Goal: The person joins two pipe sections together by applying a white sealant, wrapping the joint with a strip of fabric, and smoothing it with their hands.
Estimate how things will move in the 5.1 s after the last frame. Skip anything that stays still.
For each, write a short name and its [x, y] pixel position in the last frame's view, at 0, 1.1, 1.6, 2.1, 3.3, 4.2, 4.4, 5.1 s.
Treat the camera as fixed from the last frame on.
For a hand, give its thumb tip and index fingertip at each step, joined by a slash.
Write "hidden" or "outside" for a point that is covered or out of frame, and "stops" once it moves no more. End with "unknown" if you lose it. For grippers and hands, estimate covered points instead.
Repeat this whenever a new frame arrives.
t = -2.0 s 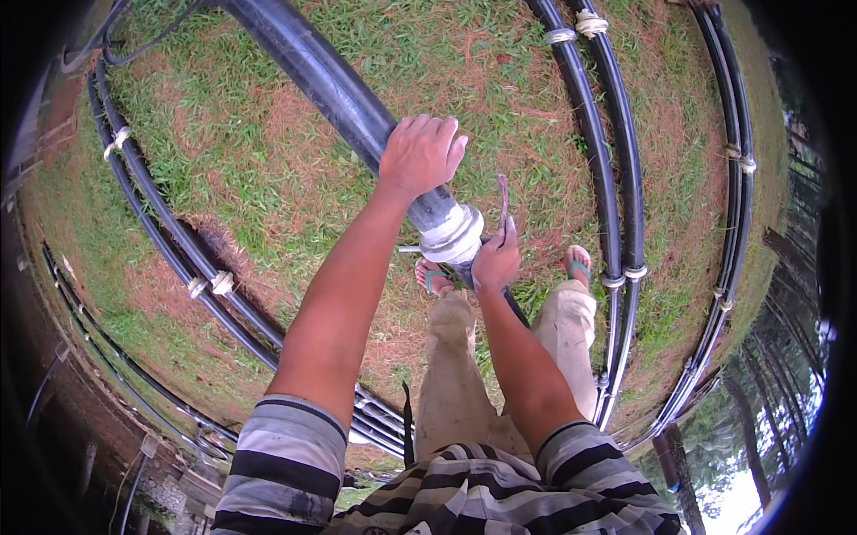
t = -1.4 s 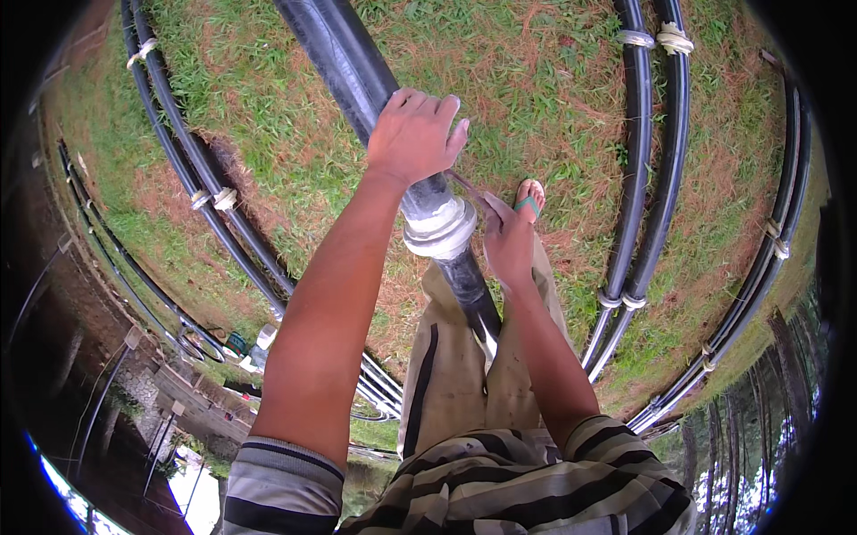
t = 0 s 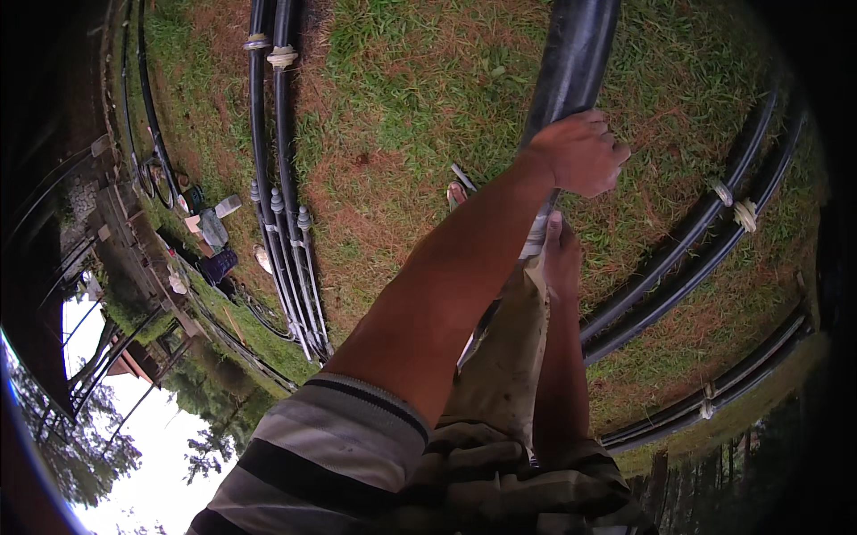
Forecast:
reddish sandpaper strip: hidden [548, 241] [547, 213] [539, 227] [502, 222] [512, 234] [513, 218] [511, 235]
left hand: [613, 172]/[608, 156] [616, 191]/[619, 174] [511, 148]/[517, 153] [503, 196]/[511, 202] [481, 211]/[472, 227] [501, 232]/[490, 246] [508, 205]/[495, 220] [500, 234]/[488, 251]
right hand: [552, 221]/[547, 221] [540, 257]/[551, 237] [548, 234]/[546, 217] [557, 249]/[559, 231] [582, 237]/[582, 227] [578, 251]/[579, 240] [573, 254]/[573, 260] [570, 237]/[569, 234]

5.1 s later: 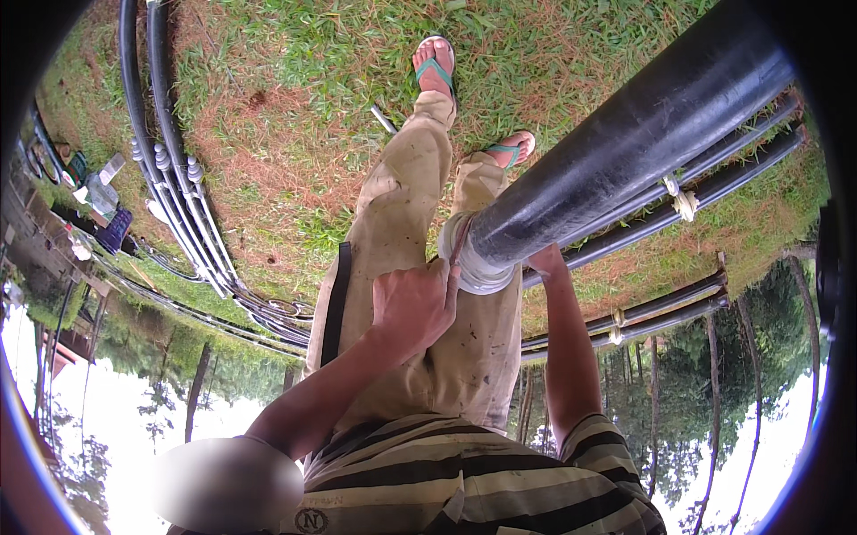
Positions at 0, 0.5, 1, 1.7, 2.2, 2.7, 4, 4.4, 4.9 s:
reddish sandpaper strip: [459, 241] [446, 240] [436, 236] [455, 234] [554, 238] [647, 279] [590, 264] [580, 275] [563, 265]
left hand: [456, 262]/[439, 275] [456, 252]/[440, 268] [460, 240]/[448, 254] [458, 261]/[443, 271] [442, 250]/[416, 268] [409, 237]/[395, 256] [404, 223]/[392, 251] [406, 181]/[399, 189] [399, 157]/[394, 136]
right hand: [520, 235]/[517, 228] [528, 241]/[521, 240] [528, 254]/[525, 265] [520, 249]/[520, 243] [516, 233]/[517, 239] [507, 228]/[502, 235] [503, 241]/[500, 248] [498, 262]/[492, 274] [498, 265]/[492, 278]

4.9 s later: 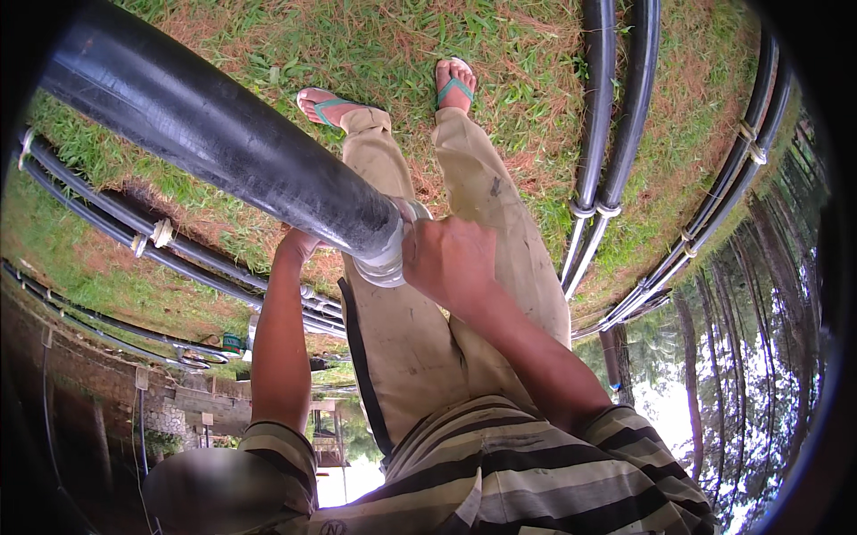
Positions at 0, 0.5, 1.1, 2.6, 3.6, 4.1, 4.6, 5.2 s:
reddish sandpaper strip: [404, 211] [420, 178] [477, 155] [450, 89] [400, 39] stops
left hand: [336, 205]/[335, 187] [322, 164]/[335, 159] [382, 148]/[407, 191] [247, 80]/[221, 52] [238, 56]/[223, 51] [216, 36]/[205, 37] unknown
right hand: [418, 239]/[432, 251] [452, 198]/[463, 206] [489, 174]/[485, 184] [467, 122]/[470, 130] [529, 158]/[516, 143] [550, 99]/[543, 78] [390, 135]/[385, 134] [369, 148]/[356, 149]

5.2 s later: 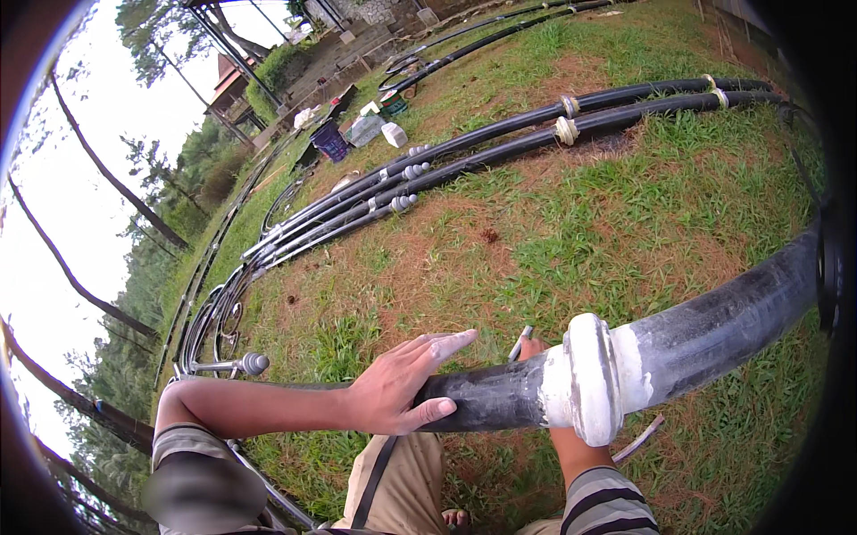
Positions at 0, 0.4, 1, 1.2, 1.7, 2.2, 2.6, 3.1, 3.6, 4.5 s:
short grey metal tube: [520, 345] [521, 343] [566, 376] [587, 391] [654, 442] outside hidden [719, 518] hidden [727, 495]
left hand: [457, 409]/[467, 331] [456, 404]/[471, 343] [452, 394]/[467, 361] [453, 390]/[469, 364] [441, 381]/[454, 347] [434, 365]/[441, 335] [425, 366]/[433, 329] [436, 383]/[442, 342] [429, 377]/[436, 334] [442, 389]/[444, 343]
right hand: [540, 369]/[544, 356] [542, 367]/[548, 351] [543, 332]/[552, 312] [540, 333]/[550, 310] [597, 405]/[601, 406] [737, 503]/[703, 521] [703, 482]/[668, 493] [726, 513]/[691, 520] [725, 499]/[688, 510] [755, 459]/[720, 483]

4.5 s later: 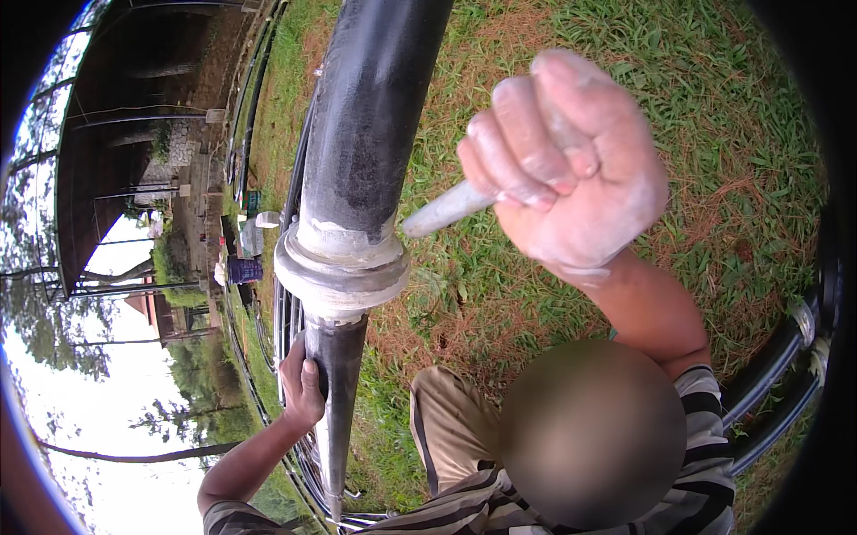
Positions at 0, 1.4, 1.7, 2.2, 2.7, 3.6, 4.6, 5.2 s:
short grey metal tube: [475, 194] [468, 218] [462, 206] [453, 203] [468, 193] [474, 188] [530, 126] [474, 177]
right hand: [559, 81]/[577, 172] [504, 83]/[538, 177] [503, 50]/[543, 145] [493, 63]/[529, 146] [533, 58]/[557, 152] [554, 63]/[567, 167] [552, 50]/[577, 133] [552, 56]/[589, 138]

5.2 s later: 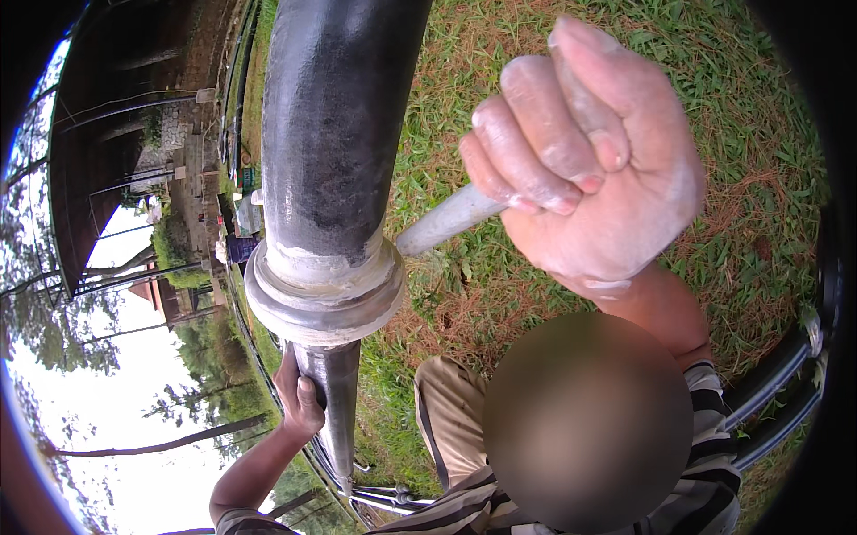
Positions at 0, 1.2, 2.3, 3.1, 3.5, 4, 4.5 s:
short grey metal tube: [493, 194] [505, 208] [551, 160] [497, 199] [480, 202] [613, 213] [673, 193]
right hand: [614, 23]/[663, 155] [574, 60]/[602, 170] [639, 45]/[661, 168] [523, 88]/[548, 205] [509, 101]/[540, 191] [594, 163]/[603, 179] [619, 203]/[622, 157]

